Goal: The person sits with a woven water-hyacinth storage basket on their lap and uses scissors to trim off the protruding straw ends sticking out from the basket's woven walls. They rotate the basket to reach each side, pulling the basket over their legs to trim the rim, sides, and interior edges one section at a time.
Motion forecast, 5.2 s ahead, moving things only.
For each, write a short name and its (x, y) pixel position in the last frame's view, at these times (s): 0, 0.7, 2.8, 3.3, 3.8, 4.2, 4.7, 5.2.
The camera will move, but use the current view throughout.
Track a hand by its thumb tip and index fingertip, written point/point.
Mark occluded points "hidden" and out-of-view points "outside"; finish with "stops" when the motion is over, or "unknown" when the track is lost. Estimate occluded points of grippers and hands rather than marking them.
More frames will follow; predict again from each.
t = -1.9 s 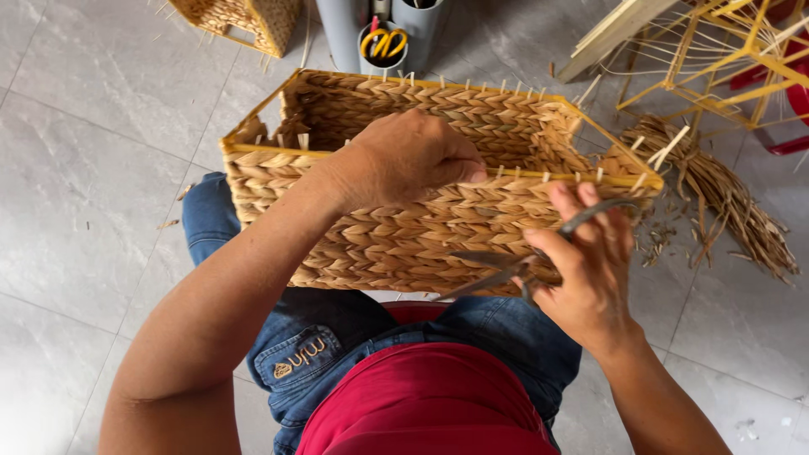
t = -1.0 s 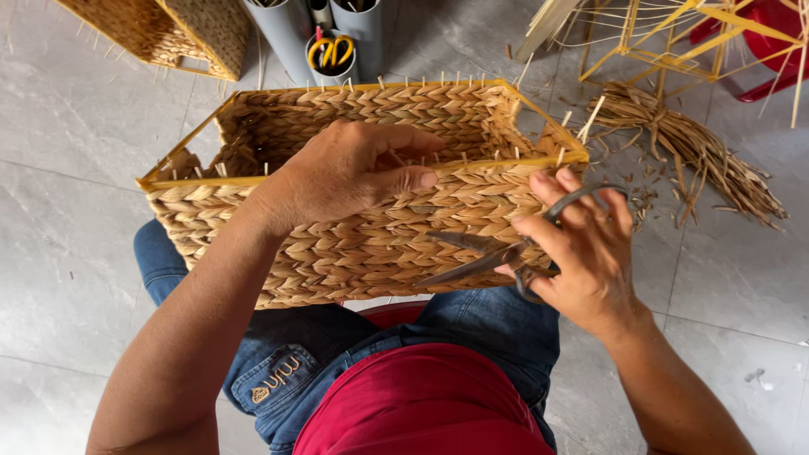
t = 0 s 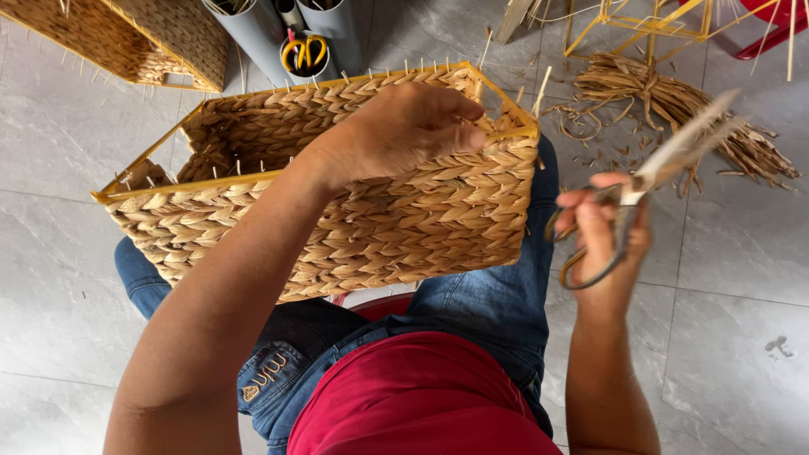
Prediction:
woven water-hyacinth basket with yellow rim: (335, 190) (345, 201) hidden hidden (447, 107) (333, 135) (330, 152) (326, 146)
large metal scissors: (637, 187) (583, 198) (565, 207) (636, 103) (647, 165) (525, 145) (549, 244) (513, 221)
left hand: (481, 147)/(477, 118) (453, 135)/(422, 132) unknown
right hand: (581, 207)/(597, 180) (559, 221)/(554, 201) (544, 210)/(547, 186) (582, 141)/(611, 95) (550, 195)/(610, 142) (494, 186)/(509, 143) (551, 293)/(524, 239) (535, 269)/(495, 222)

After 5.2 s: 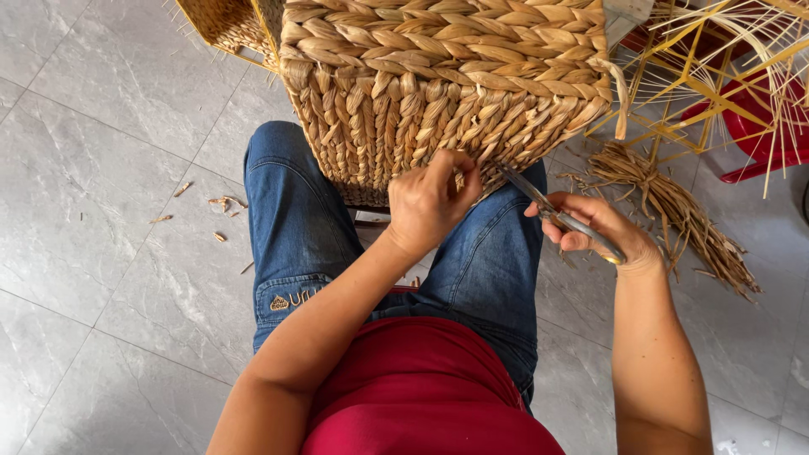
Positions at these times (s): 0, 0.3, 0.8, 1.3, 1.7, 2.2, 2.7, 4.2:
woven water-hyacinth basket with yellow rim: (442, 91) (443, 92) (443, 92) (443, 92) (440, 87) (427, 86) stops
large metal scissors: (551, 211) (554, 199) (551, 194) (555, 227) (441, 199) (421, 180) (483, 220) (589, 207)
left hand: (473, 163)/(466, 164) (486, 181)/(473, 181) (487, 193)/(473, 191) (396, 221)/(383, 209) (330, 137)/(315, 137) (340, 149)/(327, 150) (230, 159)/(225, 155) (199, 149)/(185, 148)
right hand: (566, 249)/(531, 215) (573, 231)/(530, 200) (568, 221)/(534, 204) (578, 271)/(531, 228) (453, 235)/(424, 199) (426, 212)/(406, 185) (500, 261)/(468, 218) (598, 241)/(569, 217)

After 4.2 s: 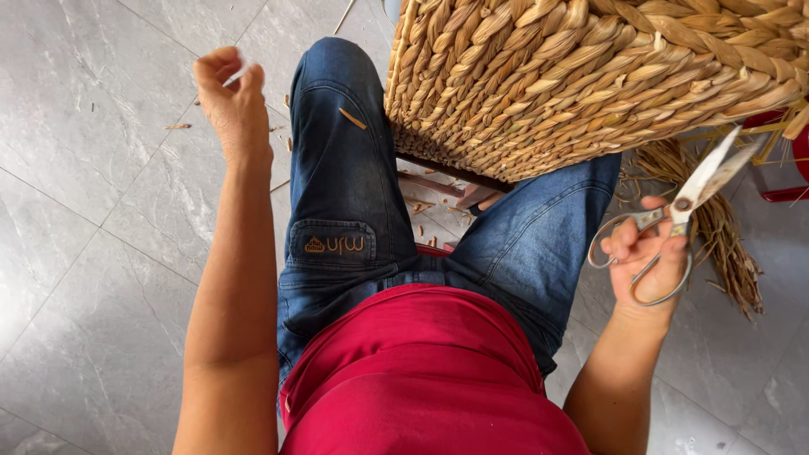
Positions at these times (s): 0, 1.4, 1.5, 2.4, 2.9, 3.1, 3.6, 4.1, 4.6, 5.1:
woven water-hyacinth basket with yellow rim: (582, 78) (533, 169) (532, 169) (522, 169) (502, 168) (499, 172) (493, 173) (489, 175) (492, 176) (507, 164)
large metal scissors: (681, 206) (766, 297) (778, 323) (543, 231) (633, 222) (608, 209) (571, 187) (568, 185) (536, 168) (502, 306)
left hand: (252, 55)/(235, 51) (402, 214)/(382, 144) (401, 209)/(372, 161) (418, 210)/(406, 199) (384, 129)/(376, 82) (457, 140)/(455, 92) (480, 134)/(465, 114) (470, 118)/(458, 95) (477, 120)/(453, 92) (437, 160)/(456, 126)
right hand: (686, 247)/(648, 212) (699, 295)/(740, 283) (690, 304)/(766, 289) (585, 272)/(554, 203) (609, 292)/(641, 194) (590, 294)/(623, 192) (561, 276)/(585, 178) (561, 272)/(583, 171) (529, 249)/(550, 151) (498, 271)/(507, 241)

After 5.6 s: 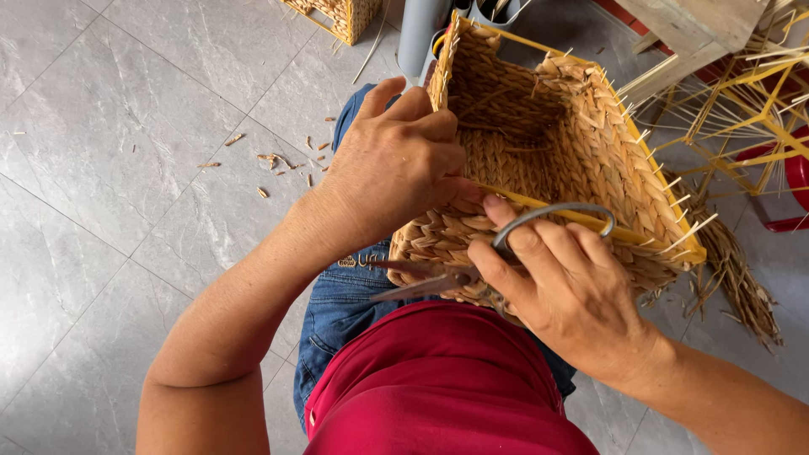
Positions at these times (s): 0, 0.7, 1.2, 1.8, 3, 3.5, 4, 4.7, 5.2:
woven water-hyacinth basket with yellow rim: (537, 183) (539, 195) (561, 196) (576, 201) (574, 194) (571, 195) (570, 194) (559, 192) (543, 193)
large metal scissors: (465, 278) (468, 273) (593, 352) (719, 291) (738, 304) (699, 314) (677, 292) (648, 360) (610, 323)
left hand: (472, 198)/(445, 174) (468, 202)/(466, 174) (509, 205)/(494, 201) (656, 219)/(650, 181) (659, 265)/(663, 245) (617, 249)/(630, 235) (621, 257)/(642, 248) (642, 254)/(628, 240) (620, 259)/(603, 242)
right hand: (507, 262)/(485, 236) (506, 283)/(483, 240) (580, 371)/(612, 324) (695, 355)/(731, 282) (702, 353)/(746, 291) (679, 351)/(726, 306) (688, 330)/(703, 276) (629, 334)/(663, 323) (633, 304)/(625, 291)

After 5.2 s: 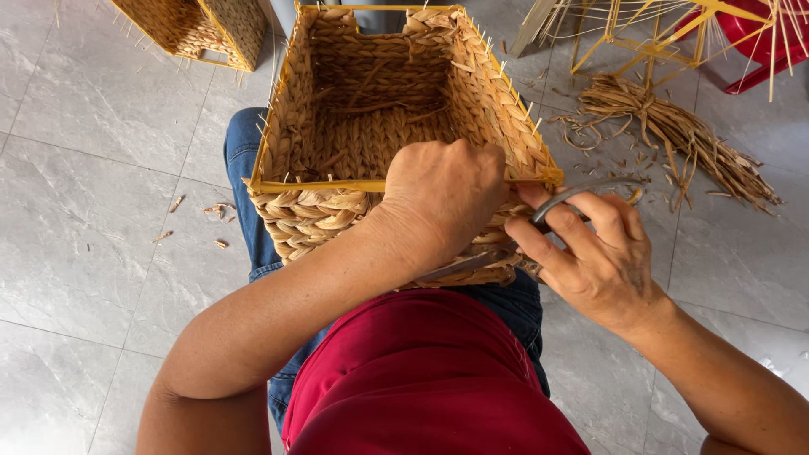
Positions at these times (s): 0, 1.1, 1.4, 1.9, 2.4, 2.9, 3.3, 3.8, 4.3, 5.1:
woven water-hyacinth basket with yellow rim: (399, 154) (389, 157) (388, 154) (389, 151) (384, 134) (403, 125) (401, 126) (396, 126) (389, 127) (414, 133)
large metal scissors: (512, 257) (576, 200) (571, 199) (585, 189) (595, 106) (608, 86) (607, 204) (602, 224) (561, 217) (608, 193)
left hand: (495, 191)/(476, 180) (507, 201)/(496, 175) (534, 194)/(512, 155) (495, 221)/(473, 156) (492, 112)/(495, 27) (529, 218)/(543, 205) (515, 196)/(511, 186) (540, 219)/(537, 201) (548, 220)/(541, 203) (201, 177)/(79, 130)
right hand: (532, 228)/(511, 221) (517, 212)/(555, 173) (514, 203)/(552, 167) (521, 205)/(559, 166) (542, 135)/(572, 98) (557, 126)/(579, 85) (564, 239)/(612, 185) (569, 243)/(610, 207) (541, 231)/(571, 194) (560, 216)/(584, 187)

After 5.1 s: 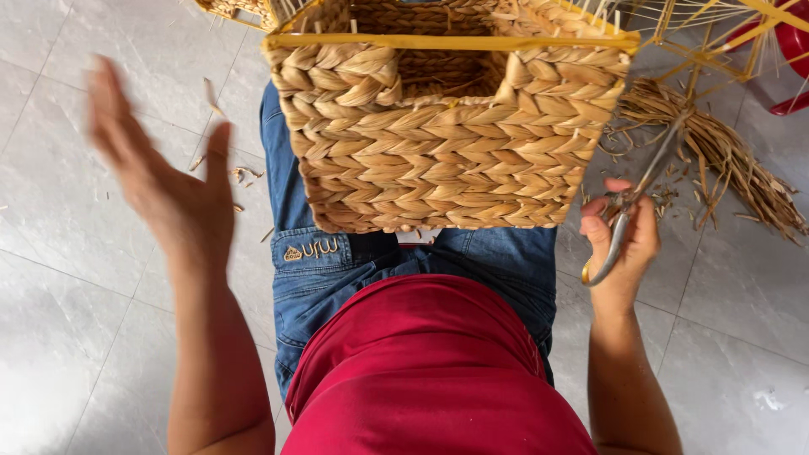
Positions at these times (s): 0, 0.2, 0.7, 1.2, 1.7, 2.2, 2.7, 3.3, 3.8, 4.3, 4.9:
woven water-hyacinth basket with yellow rim: (445, 114) (464, 114) (471, 118) (473, 112) (473, 108) (468, 110) (459, 117) (437, 122) stops
large metal scissors: (635, 196) (618, 185) (631, 211) (522, 247) (481, 232) (519, 239) (613, 214) (583, 210) (584, 210) (580, 211) (569, 216)
left hand: (233, 131)/(124, 67) (387, 228)/(288, 155) (418, 232)/(428, 218) (400, 225)/(391, 218) (402, 225)/(393, 218) (248, 190)/(235, 180) (411, 236)/(422, 209) (469, 212)/(471, 200) (463, 217)/(468, 211) (482, 222)/(482, 205) (404, 208)/(396, 207)
right hand: (582, 214)/(610, 187) (573, 200)/(600, 176) (574, 225)/(618, 198) (520, 263)/(533, 218) (515, 227)/(481, 206) (522, 261)/(525, 218) (572, 250)/(618, 194) (540, 239)/(582, 192) (538, 234)/(579, 192) (536, 235)/(576, 193) (534, 251)/(580, 202)

